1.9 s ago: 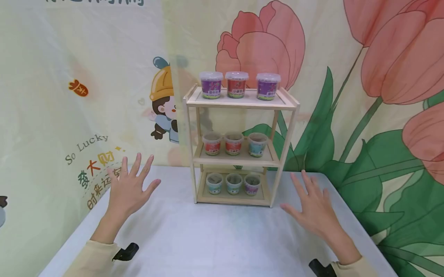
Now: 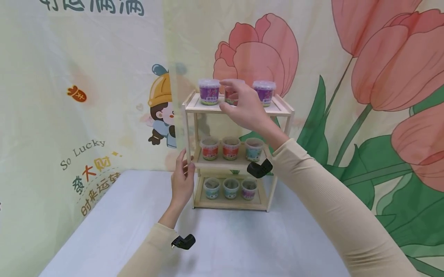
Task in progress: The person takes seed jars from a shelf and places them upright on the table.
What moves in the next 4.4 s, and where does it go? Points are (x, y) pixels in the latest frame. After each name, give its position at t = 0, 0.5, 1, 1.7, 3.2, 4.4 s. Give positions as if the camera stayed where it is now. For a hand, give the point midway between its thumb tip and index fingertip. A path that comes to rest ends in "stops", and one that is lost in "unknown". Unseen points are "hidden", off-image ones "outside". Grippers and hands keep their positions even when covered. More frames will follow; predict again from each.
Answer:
right hand: (218, 92) (213, 88) (208, 86) (206, 90) (203, 92) (201, 97)

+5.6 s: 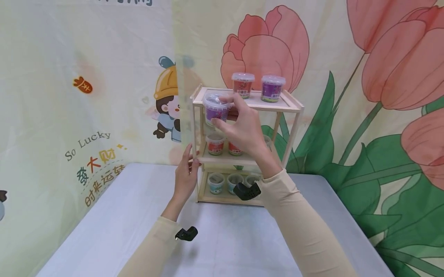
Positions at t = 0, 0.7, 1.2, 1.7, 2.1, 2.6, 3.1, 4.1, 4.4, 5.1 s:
purple-label seed jar: (216, 110) (218, 145) (216, 169) (212, 185) (210, 195) (205, 203) (203, 206) stops
right hand: (215, 110) (217, 148) (213, 173) (209, 188) (207, 197) (202, 206) (199, 209) (200, 210) (200, 211) (220, 188)

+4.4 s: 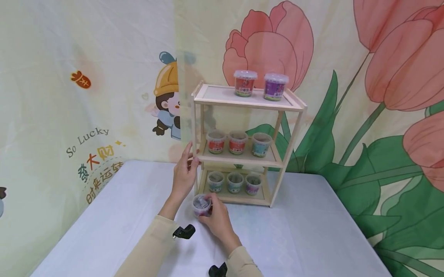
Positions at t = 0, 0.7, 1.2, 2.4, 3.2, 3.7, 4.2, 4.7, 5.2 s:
right hand: (200, 210) (220, 187) (244, 139) (246, 82) (240, 83) (240, 84) stops

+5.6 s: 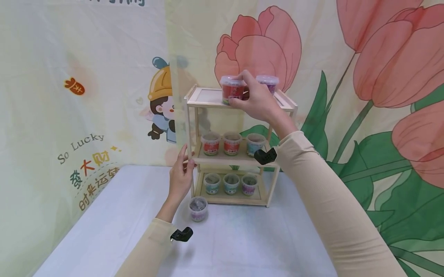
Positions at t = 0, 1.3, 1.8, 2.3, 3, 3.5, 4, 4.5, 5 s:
red-label seed jar: (232, 90) (236, 94) (238, 97) (237, 124) (229, 163) (227, 179) (223, 193) (220, 203) (219, 208)
right hand: (231, 91) (235, 98) (238, 103) (237, 129) (227, 168) (224, 185) (220, 199) (217, 208) (216, 213)

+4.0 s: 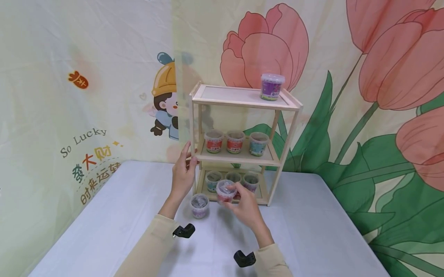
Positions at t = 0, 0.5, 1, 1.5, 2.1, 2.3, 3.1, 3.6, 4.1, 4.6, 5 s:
red-label seed jar: (226, 192) (223, 201) (221, 206) stops
right hand: (223, 197) (219, 206) (218, 211) (218, 210) (227, 205) (232, 195) (263, 140) (284, 94) (276, 81) (268, 83) (268, 85)

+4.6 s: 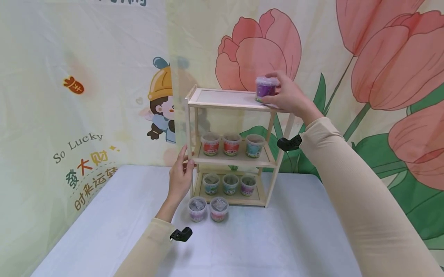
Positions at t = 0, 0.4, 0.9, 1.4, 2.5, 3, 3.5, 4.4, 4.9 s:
purple-label seed jar: (266, 89) (266, 89) (267, 90) (267, 90) (265, 92) (265, 93) (267, 94) (270, 97) (274, 102)
right hand: (262, 86) (262, 87) (264, 89) (264, 88) (263, 92) (263, 95) (265, 96) (269, 102) (272, 105)

